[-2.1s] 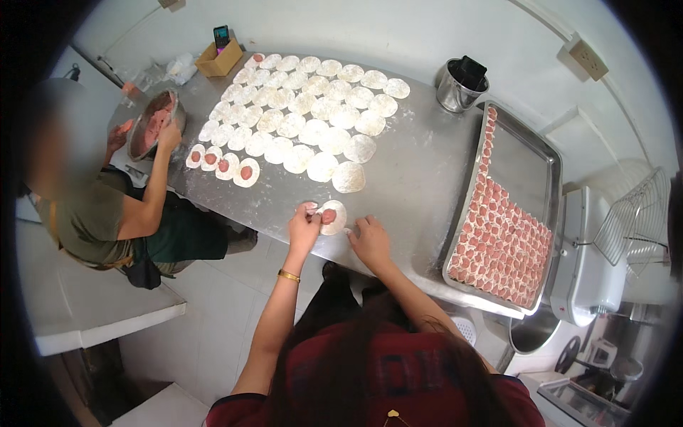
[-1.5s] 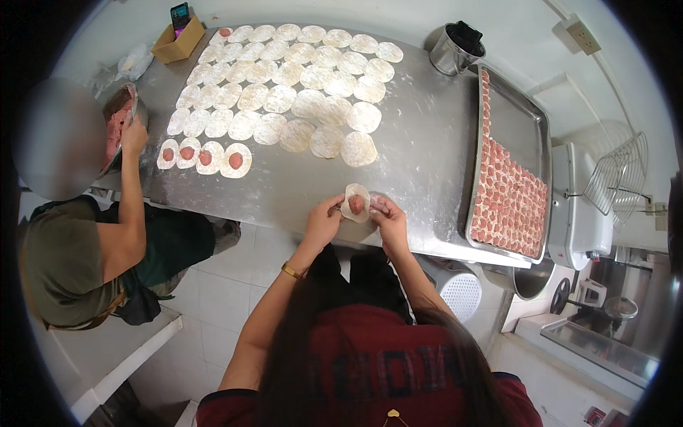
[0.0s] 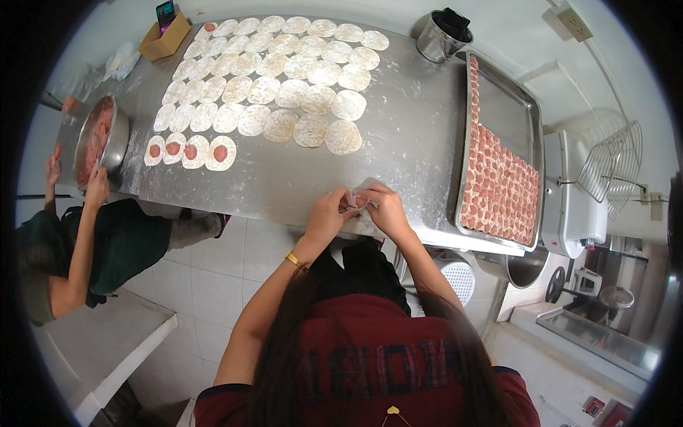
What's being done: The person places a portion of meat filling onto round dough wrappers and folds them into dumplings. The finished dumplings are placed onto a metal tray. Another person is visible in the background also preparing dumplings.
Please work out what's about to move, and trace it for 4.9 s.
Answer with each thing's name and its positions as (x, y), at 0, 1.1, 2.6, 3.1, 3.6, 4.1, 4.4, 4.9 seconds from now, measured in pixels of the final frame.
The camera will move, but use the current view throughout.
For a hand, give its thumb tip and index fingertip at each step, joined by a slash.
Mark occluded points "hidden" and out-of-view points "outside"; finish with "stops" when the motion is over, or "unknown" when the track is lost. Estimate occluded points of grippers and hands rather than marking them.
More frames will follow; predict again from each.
round dumpling wrapper with meat filling: (360, 202) (358, 205) (357, 197) (360, 196) (499, 143) (480, 135) stops
round dumpling wrapper with meat filling: (220, 154) (220, 154) (220, 154) (220, 154) (219, 175) (343, 233) (380, 216) (399, 200)
left hand: (353, 212)/(348, 197) (358, 212)/(345, 203) (346, 204)/(341, 192) (211, 172)/(200, 174) (200, 184)/(204, 178) (299, 239)/(303, 231) (335, 223)/(335, 213) (373, 200)/(376, 192)
right hand: (370, 206)/(359, 191) (370, 210)/(362, 197) (363, 206)/(356, 183) (365, 202)/(359, 185) (496, 147)/(500, 136) (483, 139)/(478, 130) (482, 140)/(475, 132) (485, 135)/(483, 134)

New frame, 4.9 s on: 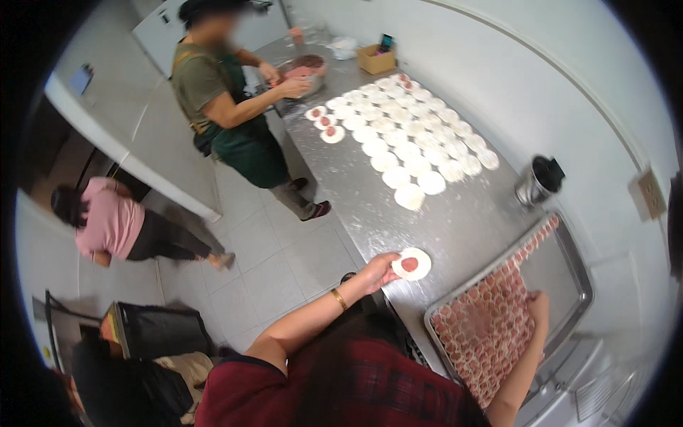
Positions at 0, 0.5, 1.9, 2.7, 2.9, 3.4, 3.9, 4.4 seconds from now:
round dumpling wrapper with meat filling: (411, 264) (432, 246) (393, 240) (388, 254) (388, 257) (389, 258) (396, 257) (399, 255)
left hand: (398, 255)/(407, 256) (417, 236)/(429, 236) (381, 236)/(387, 229) (381, 258)/(388, 246) (381, 262)/(386, 250) (382, 261)/(387, 250) (390, 260)/(393, 249) (392, 256)/(398, 245)
right hand: (529, 300)/(529, 299) (456, 251)/(448, 246) (393, 253)/(402, 246) (394, 263)/(401, 249) (390, 266)/(395, 254) (392, 268)/(398, 252) (397, 265)/(402, 249) (399, 266)/(405, 253)

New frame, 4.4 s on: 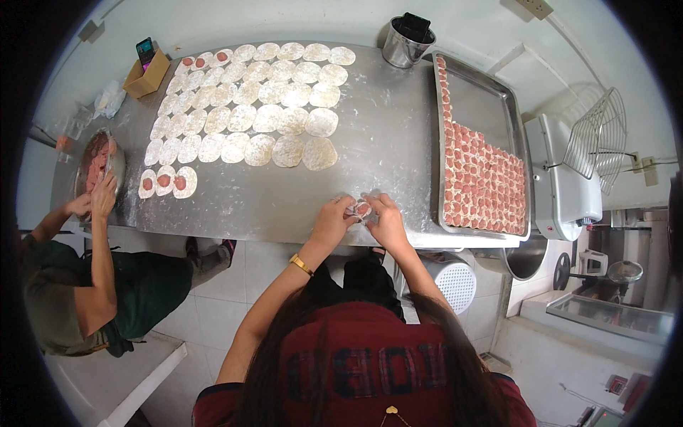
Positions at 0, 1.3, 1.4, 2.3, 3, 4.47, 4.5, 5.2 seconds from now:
round dumpling wrapper with meat filling: (362, 209) (356, 204) (364, 203) (468, 136) (476, 138) hidden hidden hidden
round dumpling wrapper with meat filling: (184, 183) (184, 183) (184, 183) (289, 199) (310, 199) (342, 213) stops
left hand: (358, 216)/(352, 203) (182, 196)/(179, 203) (179, 197)/(176, 202) (271, 218)/(261, 223) (291, 218)/(282, 222) (321, 212)/(328, 208) (321, 213)/(328, 209) (333, 212)/(333, 207)
right hand: (371, 217)/(365, 202) (361, 218)/(351, 203) (368, 215)/(359, 202) (469, 136)/(467, 129) (478, 140)/(470, 133) (352, 209)/(350, 205) (352, 211)/(350, 206) (353, 217)/(351, 207)

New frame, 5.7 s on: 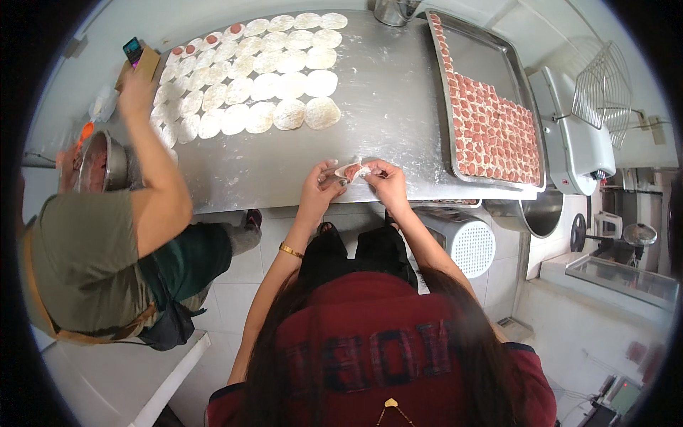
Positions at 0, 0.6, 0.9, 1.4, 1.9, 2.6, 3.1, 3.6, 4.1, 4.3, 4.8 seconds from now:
round dumpling wrapper with meat filling: (353, 171) (351, 177) (354, 180) (356, 177) (355, 174) (358, 172) (359, 170) (360, 170) (361, 170) (370, 167) (457, 143)
left hand: (342, 180)/(338, 170) (349, 186)/(339, 171) (351, 191)/(344, 172) (356, 189)/(345, 178) (354, 185)/(346, 174) (352, 183)/(348, 170) (357, 178)/(349, 169) (355, 177)/(346, 166) (228, 168)/(226, 169) (172, 182)/(168, 190) (165, 172)/(164, 184)
right hand: (362, 178)/(361, 169) (359, 178)/(354, 166) (367, 185)/(358, 169) (366, 181)/(357, 168) (364, 178)/(356, 167) (370, 174)/(360, 159) (371, 174)/(361, 159) (368, 176)/(359, 162) (367, 177)/(356, 160) (376, 175)/(366, 158) (456, 148)/(458, 133)

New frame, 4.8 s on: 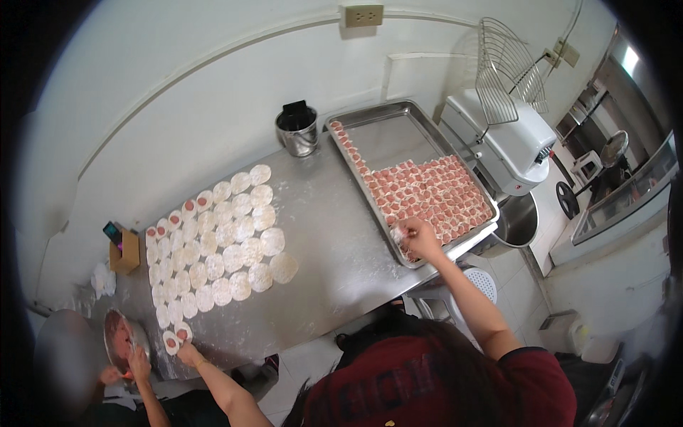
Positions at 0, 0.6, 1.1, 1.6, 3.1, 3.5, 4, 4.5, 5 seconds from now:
round dumpling wrapper with meat filling: (400, 234) (411, 160) (407, 165) (408, 166) (415, 160) hidden hidden hidden hidden
round dumpling wrapper with meat filling: (184, 334) (256, 332) (291, 323) (307, 322) (305, 311) (322, 274) (333, 282) (331, 275) (344, 276)
left hand: (182, 338)/(185, 347) (245, 346)/(243, 336) (275, 343)/(272, 332) (290, 340)/(287, 330) (291, 322)/(293, 313) (312, 283)/(310, 272) (327, 292)/(320, 282) (327, 283)/(324, 280) (341, 286)/(336, 283)
right hand: (401, 239)/(397, 226) (412, 161)/(410, 157) (410, 170)/(405, 168) (408, 166)/(405, 162) (418, 163)/(407, 158) (345, 243)/(337, 242) (343, 275)/(337, 270) (342, 272)/(336, 266) (356, 278)/(346, 267)

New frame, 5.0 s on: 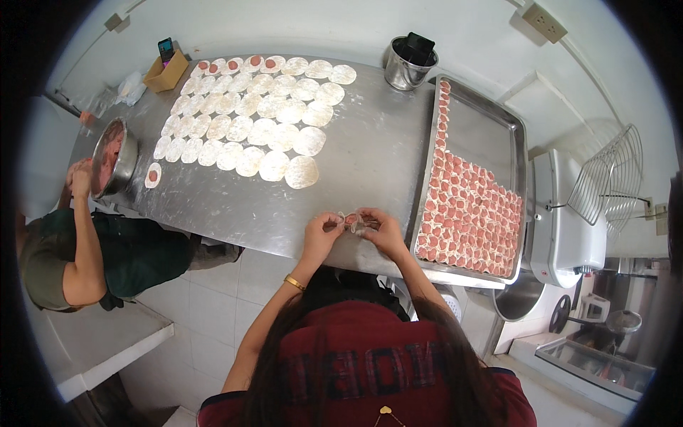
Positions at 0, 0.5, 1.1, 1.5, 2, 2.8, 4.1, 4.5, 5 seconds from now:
round dumpling wrapper with meat filling: (351, 221) (356, 227) (361, 228) (364, 229) (363, 226) (364, 222) (374, 228) (490, 191) (484, 173)
round dumpling wrapper with meat filling: (153, 175) (153, 175) (153, 175) (153, 175) (153, 175) (153, 175) (157, 174) (170, 196) (252, 235)
left hand: (341, 226)/(339, 221) (352, 235)/(350, 221) (356, 236)/(350, 227) (358, 234)/(354, 224) (359, 233)/(353, 224) (360, 227)/(358, 217) (154, 185)/(155, 190) (164, 204)/(167, 193) (239, 244)/(244, 228)
right hand: (360, 230)/(359, 213) (364, 229)/(360, 218) (370, 230)/(366, 223) (375, 232)/(367, 223) (372, 230)/(366, 217) (372, 228)/(366, 214) (378, 235)/(375, 218) (487, 196)/(493, 185) (487, 175)/(482, 167)

